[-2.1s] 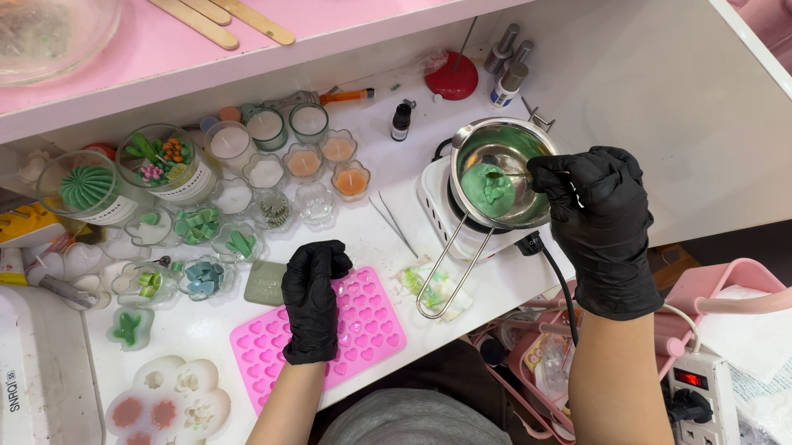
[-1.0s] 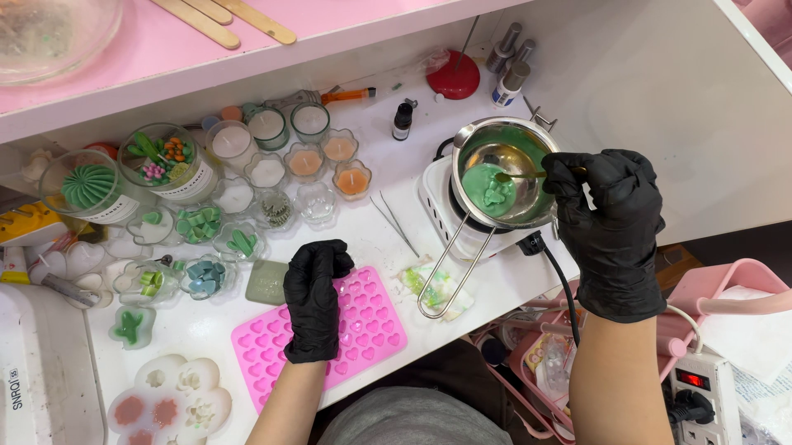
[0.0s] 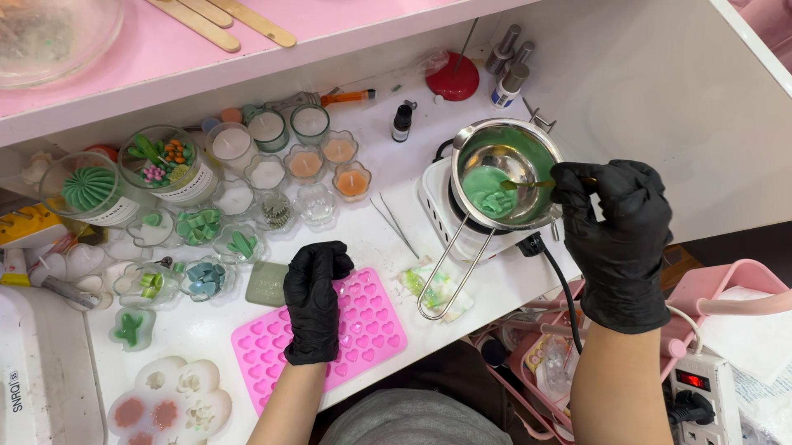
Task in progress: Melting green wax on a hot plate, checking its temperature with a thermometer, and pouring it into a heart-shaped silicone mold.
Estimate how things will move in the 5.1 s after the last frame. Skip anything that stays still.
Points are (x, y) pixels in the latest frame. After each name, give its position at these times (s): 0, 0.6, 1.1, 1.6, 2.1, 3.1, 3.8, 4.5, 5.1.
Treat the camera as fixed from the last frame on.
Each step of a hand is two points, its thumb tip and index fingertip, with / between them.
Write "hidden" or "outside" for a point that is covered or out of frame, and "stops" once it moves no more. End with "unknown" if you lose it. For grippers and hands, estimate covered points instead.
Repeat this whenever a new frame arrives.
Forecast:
long gold stirring spoon: (549, 184) (555, 188) (559, 184) (567, 169) (548, 174) (557, 172) (559, 170) (554, 170) (564, 181)
left hand: (327, 256)/(338, 248) (328, 255)/(339, 248) (326, 256)/(338, 249) (328, 257)/(339, 249) (328, 257)/(339, 251) (328, 260)/(339, 253) (327, 261)/(338, 253) (334, 260)/(343, 251) (489, 284)/(504, 284)
right hand: (568, 179)/(565, 178) (573, 185)/(572, 183) (588, 184)/(582, 171) (606, 167)/(599, 156) (592, 166)/(582, 156) (598, 167)/(589, 158) (607, 160)/(597, 153) (604, 164)/(592, 159) (636, 179)/(617, 176)

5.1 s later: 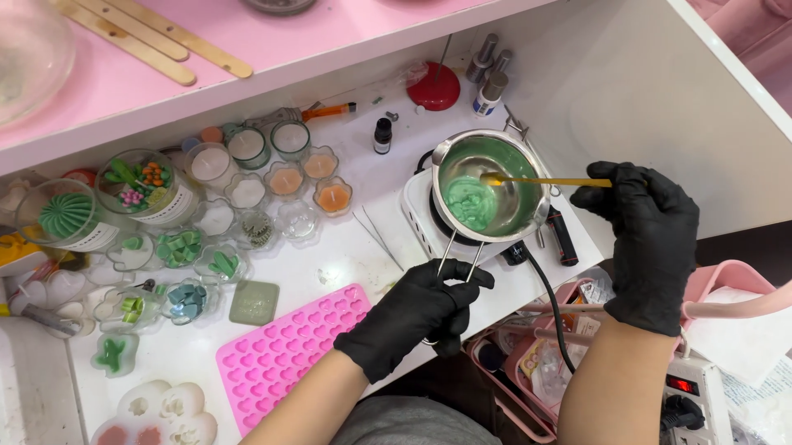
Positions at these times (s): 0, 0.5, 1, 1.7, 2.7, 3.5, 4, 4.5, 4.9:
steel melting pot with wire handle: (490, 185) (509, 193) (507, 192) (511, 194) (509, 196) (500, 189) (486, 185) stops
long gold stirring spoon: (548, 180) (575, 192) (575, 201) (568, 208) (570, 206) (574, 197) (544, 200) (535, 203) (535, 204)
left hand: (475, 286)/(491, 285) (486, 301)/(495, 293) (485, 299)/(493, 289) (484, 299)/(490, 284) (482, 300)/(485, 282) (476, 292)/(484, 285) (430, 259)/(459, 274) (351, 263)/(371, 264) (353, 268)/(372, 268)
right hand: (618, 176)/(601, 173) (625, 185)/(612, 181) (626, 187)/(609, 188) (617, 193)/(603, 190) (632, 190)/(612, 191) (634, 188)/(620, 187) (575, 207)/(576, 195) (552, 209)/(562, 206) (561, 213)/(564, 206)

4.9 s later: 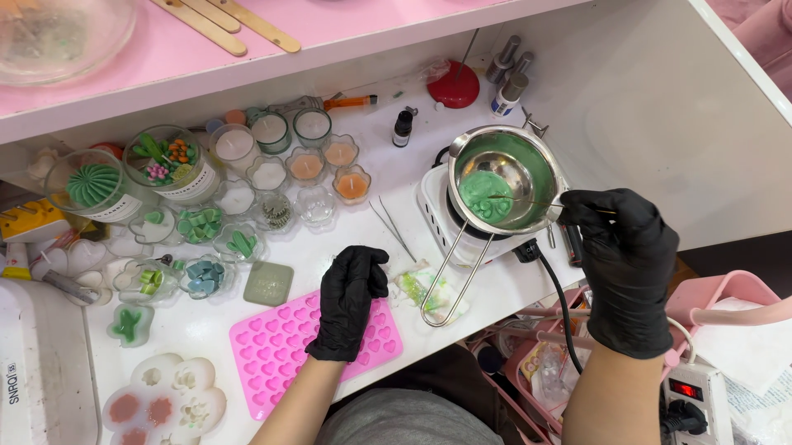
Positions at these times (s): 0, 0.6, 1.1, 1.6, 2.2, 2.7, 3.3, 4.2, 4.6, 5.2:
long gold stirring spoon: (552, 201) (546, 208) (552, 202) (565, 196) (554, 191) (544, 198) (551, 202) (553, 182) (561, 192) (561, 192)
pink silicone heart mold: (317, 346) (317, 346) (317, 346) (317, 346) (317, 346) (317, 346) (317, 346) (337, 346) (340, 343) (350, 326)
left hand: (365, 258)/(383, 259) (367, 258)/(385, 259) (369, 258)/(386, 259) (369, 258)/(386, 258) (371, 258)/(386, 258) (371, 259)/(387, 260) (368, 256)/(384, 258) (397, 390)/(379, 318) (401, 374)/(388, 317) (414, 360)/(403, 306)
right hand: (577, 212)/(582, 205) (572, 212)/(575, 203) (572, 210)/(579, 201) (596, 206)/(600, 199) (576, 203)/(584, 191) (574, 197)/(574, 185) (587, 198)/(591, 189) (587, 213)/(587, 192) (613, 272)/(626, 243) (516, 336)/(504, 311)

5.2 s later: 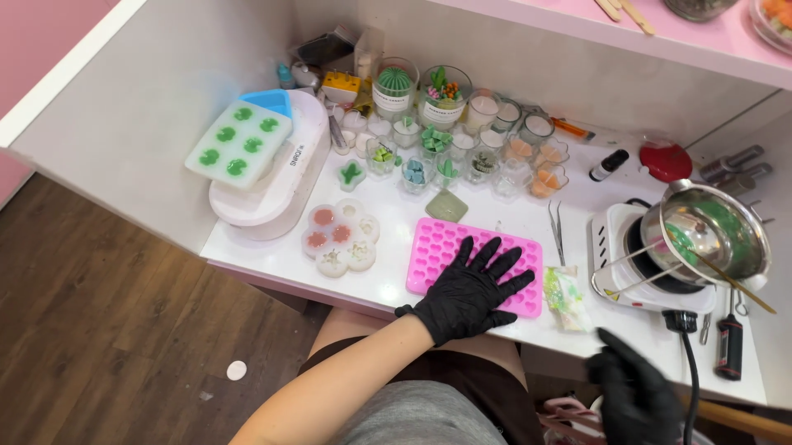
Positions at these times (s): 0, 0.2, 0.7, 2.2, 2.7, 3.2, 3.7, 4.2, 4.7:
long gold stirring spoon: (726, 279) (726, 279) (726, 279) (726, 279) (726, 279) (687, 260) (713, 257) (748, 277) (725, 257)
pink silicone heart mold: (475, 267) (484, 270) (466, 245) stops
left hand: (510, 322)/(529, 275) (508, 308)/(527, 279) (422, 256)/(426, 226) (425, 257)/(429, 227) (421, 260)/(427, 229) (417, 262)/(424, 232) (415, 264)/(423, 233) stops
right hand: (606, 365)/(607, 337) (536, 347)/(535, 328) (447, 264)/(469, 221) (686, 392)/(704, 379) (781, 275)/(754, 255) (710, 260)/(731, 249) (760, 249)/(753, 237) (787, 254)/(779, 248) (773, 247)/(772, 231)

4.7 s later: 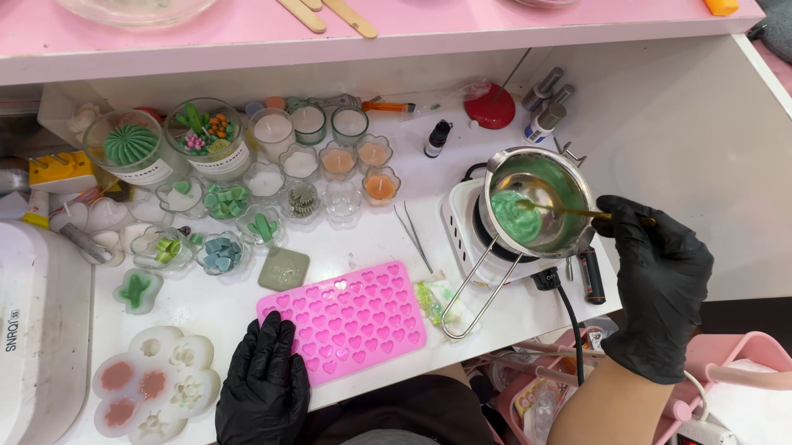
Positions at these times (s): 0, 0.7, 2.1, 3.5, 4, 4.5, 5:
long gold stirring spoon: (585, 213) (575, 204) (604, 217) (598, 206) (603, 200) (607, 197) (571, 210)
right hand: (620, 217)/(615, 199) (614, 209)/(608, 199) (656, 205)/(646, 200) (650, 204)/(639, 195) unknown

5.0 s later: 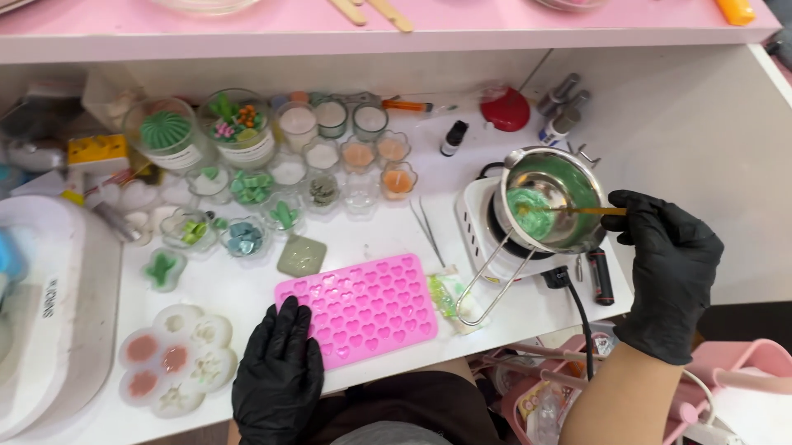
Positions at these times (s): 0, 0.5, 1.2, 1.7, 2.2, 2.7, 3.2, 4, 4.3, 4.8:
steel melting pot with wire handle: (553, 200) (553, 200) (553, 200) (553, 200) (553, 200) (553, 200) (556, 203) (555, 195) (549, 197) (416, 221)
long gold stirring spoon: (588, 210) (596, 200) (595, 207) (596, 203) (607, 203) (601, 211) (578, 205) (622, 221) (618, 224) (516, 229)
left hand: (312, 342)/(304, 310) (313, 346)/(307, 310) (312, 347)/(306, 311) (312, 347)/(306, 311) (305, 346)/(297, 310) (349, 332)/(358, 300) (529, 277)/(539, 284) (524, 285)/(522, 289) (517, 292)/(517, 294) (400, 346)/(407, 334)
right hand: (644, 206)/(633, 193) (662, 209)/(650, 197) (660, 203)/(644, 194) (653, 202)/(637, 195) (673, 195)/(655, 194) (665, 193)/(651, 190) (595, 192)/(605, 189) (661, 225)/(649, 213) (659, 229)/(643, 219) (568, 234)/(553, 222)

